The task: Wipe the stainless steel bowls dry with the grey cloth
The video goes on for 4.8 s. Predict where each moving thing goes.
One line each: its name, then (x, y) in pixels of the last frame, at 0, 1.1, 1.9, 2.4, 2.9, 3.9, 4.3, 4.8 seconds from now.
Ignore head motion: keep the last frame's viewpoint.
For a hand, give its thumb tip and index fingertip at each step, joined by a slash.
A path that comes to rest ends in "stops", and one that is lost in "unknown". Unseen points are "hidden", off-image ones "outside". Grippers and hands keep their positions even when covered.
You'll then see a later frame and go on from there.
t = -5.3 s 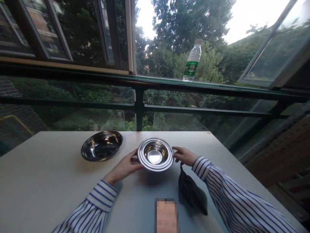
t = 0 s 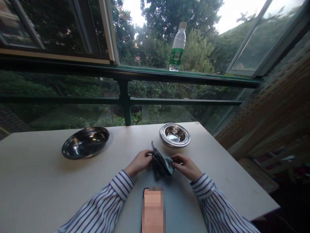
left hand: (153, 156)/(157, 155) (143, 162)/(143, 158) (80, 158)/(84, 158) (68, 146)/(67, 145) (73, 146)/(78, 147) (70, 146)/(76, 147) (70, 145)/(76, 146) (68, 141)/(71, 139)
right hand: (172, 164)/(169, 161) (173, 165)/(172, 158) (139, 151)/(137, 153) (119, 140)/(121, 139) (115, 135)/(117, 133) (113, 136)/(116, 134) (112, 136)/(115, 134) (112, 131)/(115, 129)

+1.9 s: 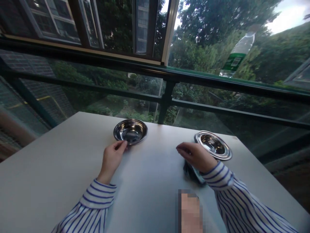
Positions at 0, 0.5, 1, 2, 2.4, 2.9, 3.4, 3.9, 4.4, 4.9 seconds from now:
stainless steel bowl: (130, 131) (130, 131) (132, 133) (131, 133) (131, 133) (130, 130) (133, 123) (158, 132) (168, 144) (170, 147)
left hand: (126, 142)/(127, 143) (114, 130)/(112, 128) (117, 130)/(119, 132) (116, 130)/(118, 132) (116, 129)/(118, 131) (115, 126)/(116, 124) (119, 118)/(119, 117) (143, 129)/(143, 124) (155, 140)/(150, 135) (154, 142)/(152, 139)
right hand: (178, 150)/(175, 152) (154, 135)/(156, 134) (148, 129)/(150, 128) (146, 129)/(148, 128) (146, 129)/(148, 128) (147, 125)/(148, 124) unknown

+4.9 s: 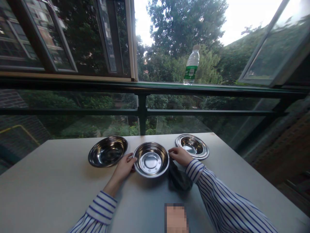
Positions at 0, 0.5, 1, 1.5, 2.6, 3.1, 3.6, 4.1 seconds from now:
grey cloth: (179, 178) (175, 174) (180, 163) (166, 148) (159, 163) (163, 147) (170, 147) (171, 145)
stainless steel bowl: (151, 160) (152, 159) (159, 162) (159, 162) (159, 162) (159, 162) (159, 162) (150, 161)
left hand: (137, 157)/(135, 153) (139, 159)/(136, 155) (162, 160)/(156, 151) (159, 140)/(157, 138) (158, 146)/(155, 137) (158, 145)/(156, 139) (134, 153)/(129, 152) (139, 161)/(140, 160)
right hand: (167, 154)/(167, 151) (178, 185)/(173, 169) (185, 161)/(178, 155) (173, 141)/(170, 134) (160, 151)/(158, 141) (169, 139)/(166, 136) (175, 140)/(172, 139) (171, 146)/(167, 140)

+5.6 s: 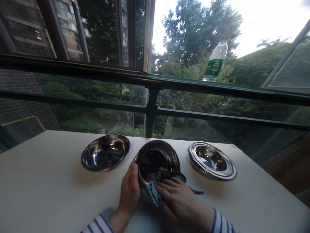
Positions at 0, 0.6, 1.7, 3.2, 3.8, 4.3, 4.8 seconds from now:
grey cloth: (162, 184) (156, 186) (153, 186) (154, 186) (158, 188) (168, 187) (169, 186)
left hand: (135, 164)/(139, 156) (133, 162)/(139, 157) (136, 161)/(143, 156) (137, 161)/(144, 156) (137, 160)/(145, 160) stops
right hand: (159, 204)/(151, 194) (151, 206)/(146, 194) (150, 207)/(144, 193) (148, 214)/(142, 188) (155, 218)/(145, 193) (157, 212)/(151, 197) (162, 213)/(153, 198)

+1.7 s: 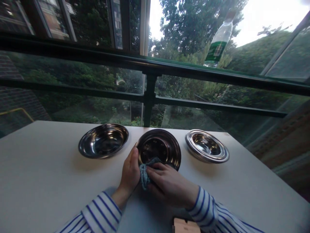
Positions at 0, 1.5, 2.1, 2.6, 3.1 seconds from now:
grey cloth: (152, 170) (153, 170) (157, 172) (166, 171) (167, 170)
right hand: (149, 188)/(143, 177) (148, 194)/(142, 172) (154, 197)/(145, 177) (156, 192)/(151, 180) (160, 193)/(152, 180)

